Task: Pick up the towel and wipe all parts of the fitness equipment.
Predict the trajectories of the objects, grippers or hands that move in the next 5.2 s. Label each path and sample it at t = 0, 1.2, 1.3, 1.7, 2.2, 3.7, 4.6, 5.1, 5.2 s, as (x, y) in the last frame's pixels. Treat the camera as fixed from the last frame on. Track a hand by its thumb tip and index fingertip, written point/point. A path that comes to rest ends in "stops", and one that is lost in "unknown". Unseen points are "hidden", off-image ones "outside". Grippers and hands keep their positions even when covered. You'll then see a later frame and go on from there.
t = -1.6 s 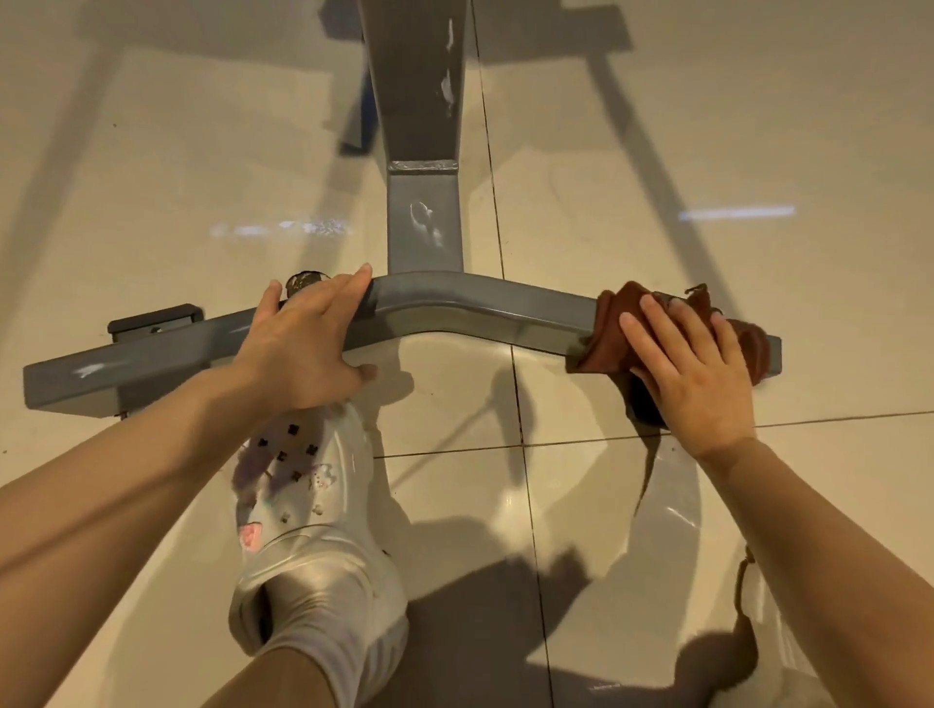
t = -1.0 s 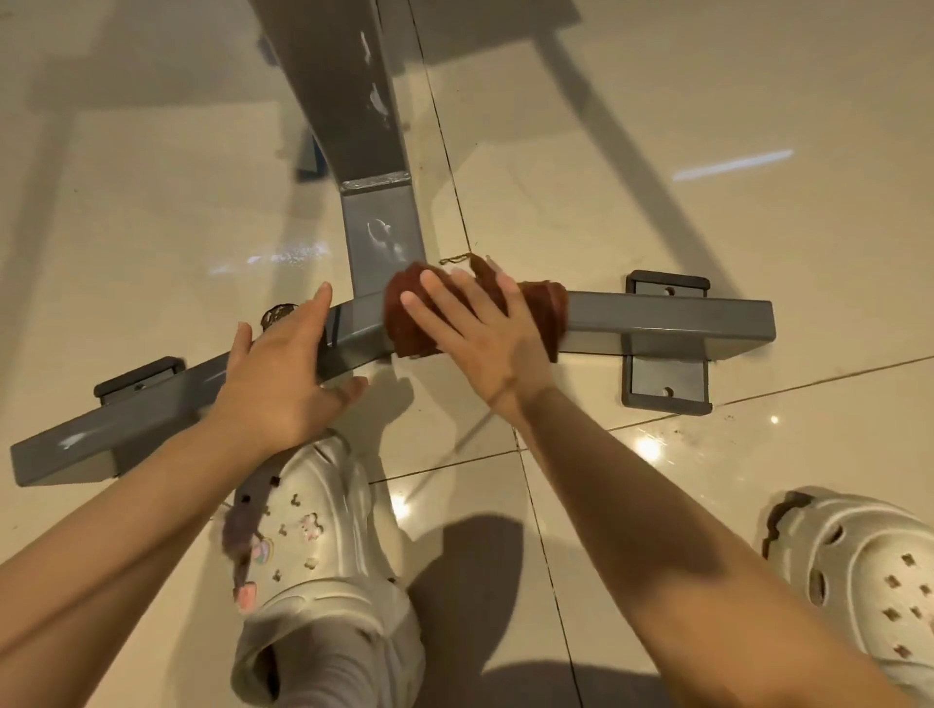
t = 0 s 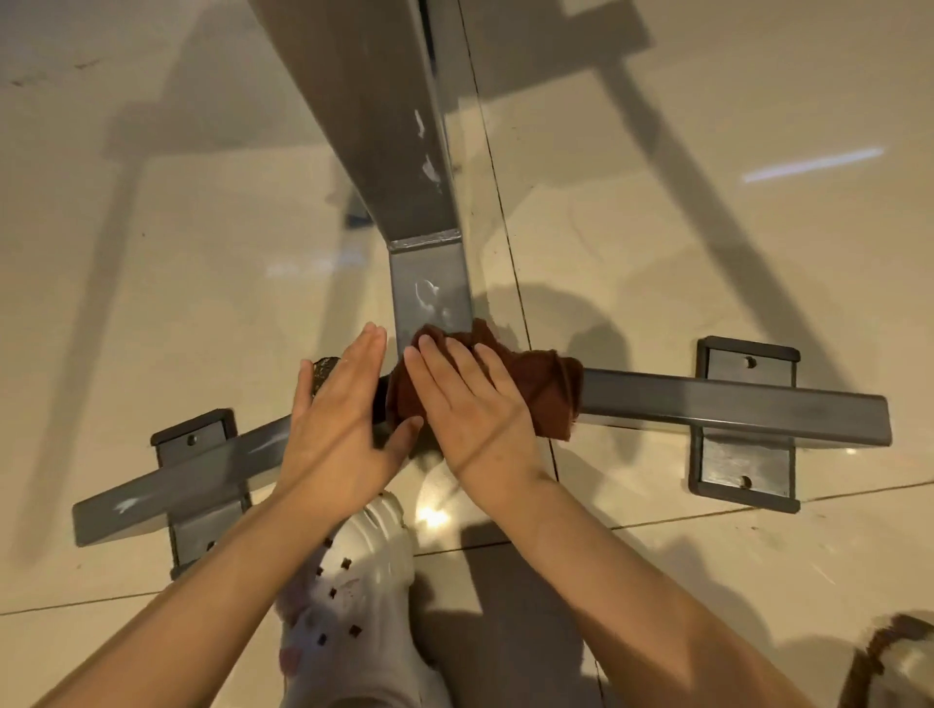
reddish-brown towel: (486, 384) (402, 430) (396, 428) (417, 375) (425, 320) (453, 363) (603, 372) (774, 392) (698, 396)
left hand: (420, 416)/(381, 320) (413, 411)/(419, 384) (394, 407)/(378, 387) (378, 302)/(363, 269) (372, 408)/(373, 379) (399, 412)/(398, 359) (492, 325)/(484, 295) (481, 341)/(475, 314) (464, 358)/(460, 327)
right hand: (437, 406)/(423, 347) (442, 402)/(418, 365) (450, 398)/(446, 382) (446, 321)/(451, 280) (411, 327)/(416, 283) (412, 408)/(408, 375) (526, 374)/(550, 361) (693, 386)/(708, 370) (614, 386)/(638, 368)

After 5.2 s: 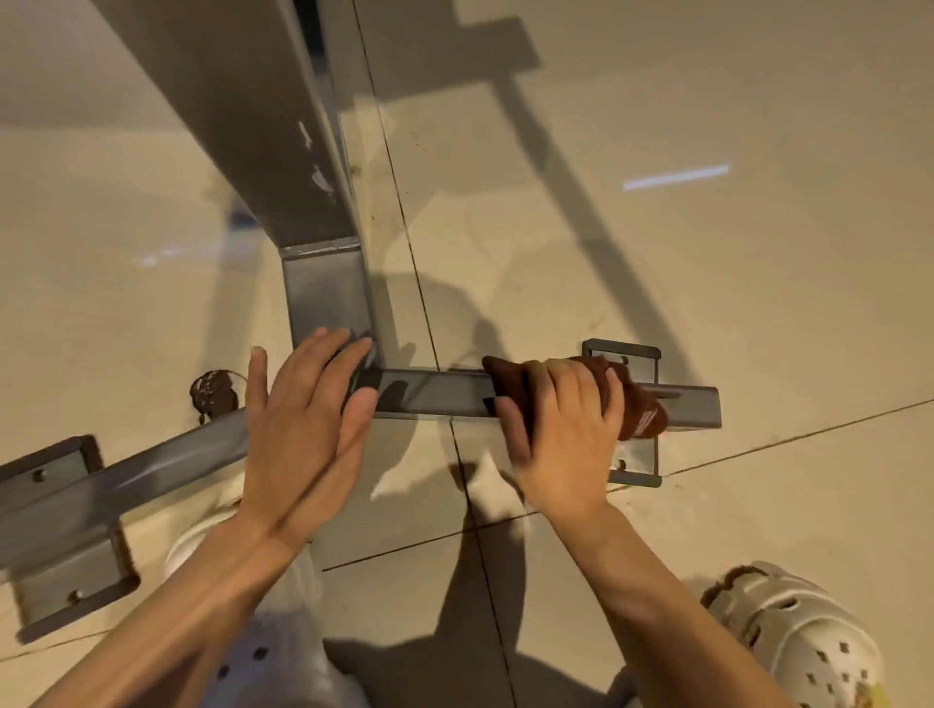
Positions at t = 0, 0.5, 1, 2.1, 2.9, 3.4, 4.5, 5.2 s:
reddish-brown towel: (579, 397) (381, 340) (281, 177) (322, 224) (311, 239) (255, 91) (229, 96) (327, 231)
left hand: (363, 376)/(359, 342) (187, 353)/(180, 294) (93, 133)/(95, 59) (180, 184)/(195, 133) (157, 191)/(190, 136) (26, 107)/(85, 71) (206, 279)/(207, 243) (284, 393)/(316, 405)
right hand: (509, 392)/(530, 373) (434, 291)/(416, 281) (244, 203)/(281, 138) (349, 213)/(335, 175) (341, 215)/(354, 156) (228, 70)/outside (270, 141)/(177, 48) (372, 268)/(291, 241)

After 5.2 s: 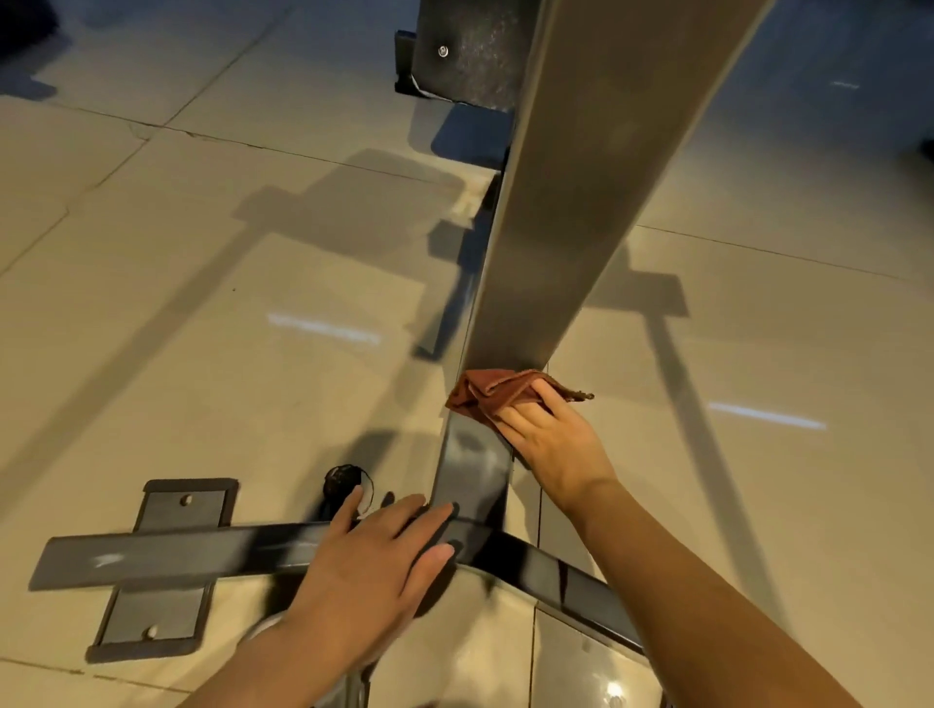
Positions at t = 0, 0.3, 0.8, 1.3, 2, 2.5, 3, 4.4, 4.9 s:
reddish-brown towel: (505, 399) (543, 301) (475, 422) (477, 433) (629, 608) (452, 536) (427, 544) (334, 556) (107, 565)
left hand: (439, 529)/(441, 542) (436, 540)/(448, 495) (411, 512)/(429, 474) (415, 538)/(431, 503) (355, 592)/(382, 524) (310, 628)/(328, 552) (313, 624)/(323, 533) (370, 570)/(394, 510) (172, 583)/(198, 513)
right hand: (526, 439)/(476, 397) (577, 355)/(512, 300) (481, 449)/(461, 408) (454, 468)/(455, 436) (633, 647)/(619, 609) (426, 571)/(405, 509) (398, 585)/(360, 540) (421, 567)/(415, 538) (395, 591)/(428, 509)

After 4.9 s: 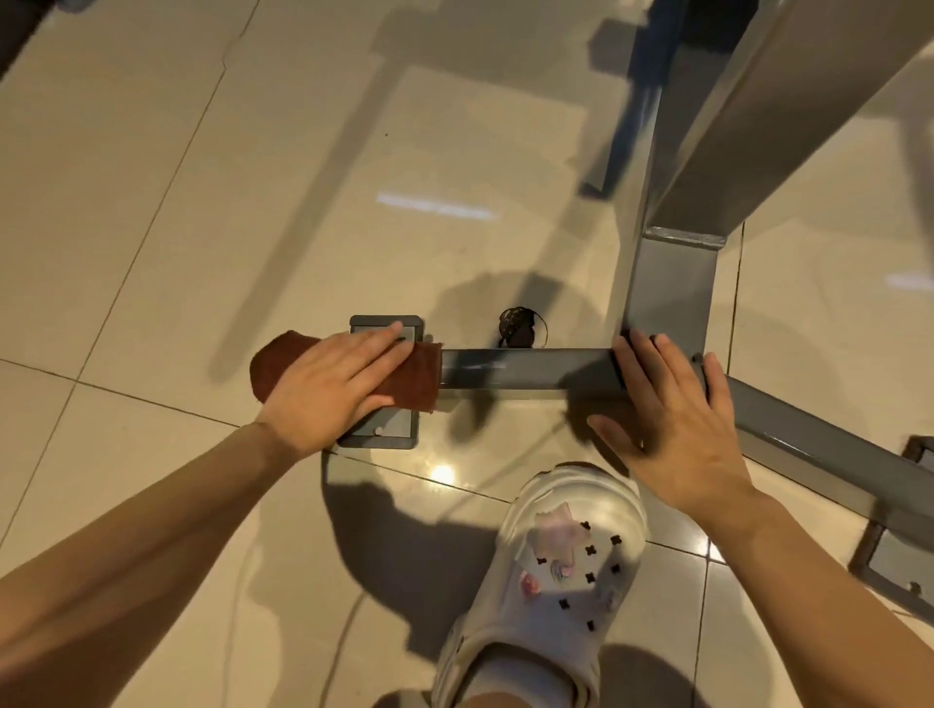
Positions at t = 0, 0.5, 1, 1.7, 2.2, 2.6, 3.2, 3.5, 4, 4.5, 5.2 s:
reddish-brown towel: (347, 374) (525, 373) (388, 374) (382, 375) (501, 373) (419, 374) (508, 372) (383, 377) (506, 372) (466, 370) (435, 366)
left hand: (397, 392)/(405, 339) (580, 397)/(600, 329) (444, 393)/(447, 327) (404, 390)/(424, 341) (526, 399)/(557, 345) (439, 389)/(452, 316) (544, 399)/(556, 320) (406, 393)/(423, 333) (546, 395)/(546, 325) (421, 386)/(446, 345) (457, 399)/(501, 364)
right hand: (596, 411)/(620, 344) (597, 423)/(619, 337) (591, 442)/(617, 343) (600, 445)/(619, 334) (585, 446)/(622, 328) (596, 443)/(621, 333) (590, 446)/(617, 334) (600, 445)/(619, 335) (592, 445)/(623, 330) (597, 446)/(621, 332) (598, 433)/(622, 335)

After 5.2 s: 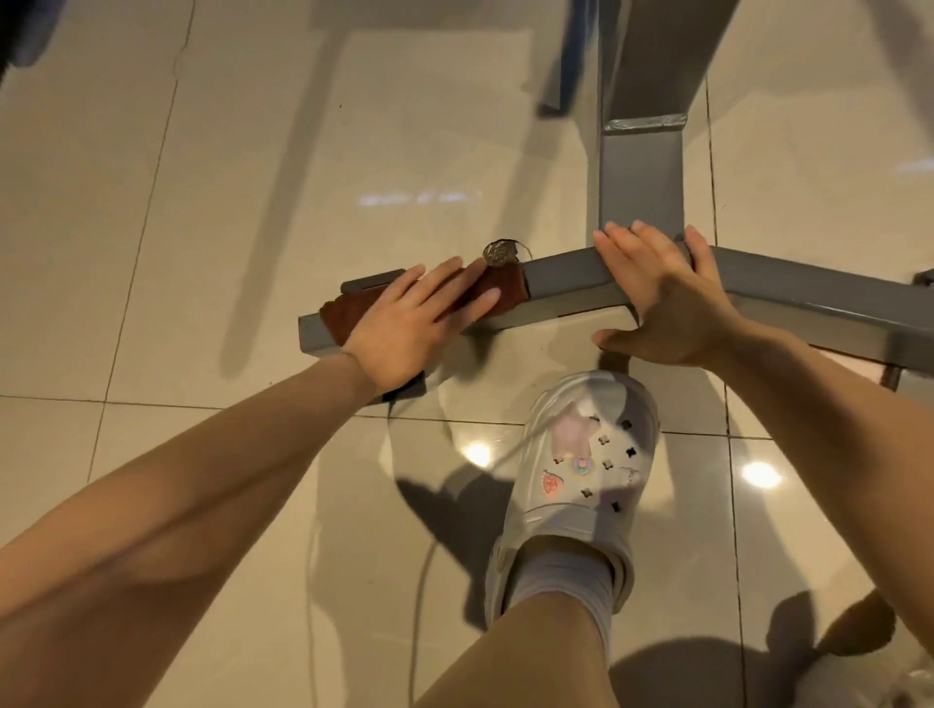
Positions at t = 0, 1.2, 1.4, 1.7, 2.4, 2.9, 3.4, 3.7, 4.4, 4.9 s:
reddish-brown towel: (426, 302) (538, 279) (606, 267) (483, 288) (593, 258) (378, 317) (675, 265) (879, 215) hidden hidden
left hand: (455, 332)/(488, 286) (522, 306)/(596, 299) (587, 279)/(671, 275) (496, 320)/(516, 258) (631, 286)/(638, 230) (413, 327)/(413, 282) (730, 313)/(757, 268) (907, 143)/outside unknown
right hand: (597, 334)/(601, 231) (682, 320)/(704, 223) (691, 315)/(708, 237) (687, 340)/(704, 233) (670, 342)/(703, 227) (680, 344)/(704, 230) (739, 356)/(811, 257) (909, 263)/outside unknown

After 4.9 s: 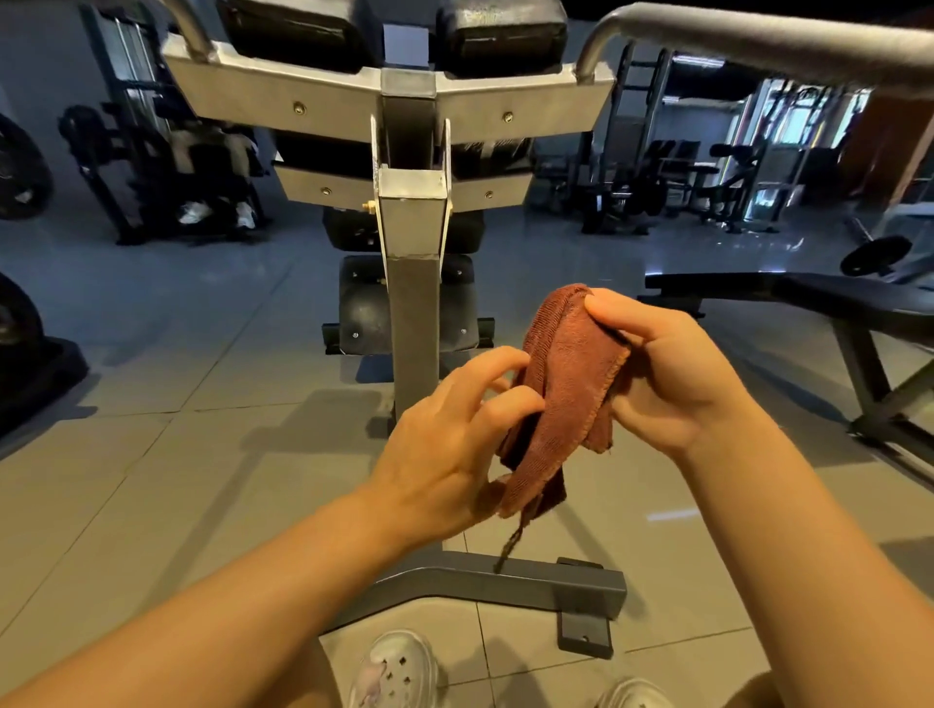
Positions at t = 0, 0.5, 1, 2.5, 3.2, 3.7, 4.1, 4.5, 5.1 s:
reddish-brown towel: (563, 394) (499, 409) (468, 446) (513, 564) (528, 536) (478, 514) (442, 499) (393, 531) (391, 524)
left hand: (546, 467)/(540, 380) (427, 368)/(437, 355) (424, 362)/(434, 371) (404, 558)/(395, 559) (512, 468)/(477, 461) (501, 436)/(501, 417) (426, 429)/(438, 409) (397, 442)/(399, 425) (347, 415)/(341, 426)
right hand: (578, 300)/(564, 307) (568, 364)/(556, 379) (542, 397)/(538, 394) (583, 472)/(578, 452) (511, 412)/(509, 431) (479, 416)/(472, 373) (421, 382)/(409, 362) (378, 397)/(366, 372) (447, 509)/(447, 512)

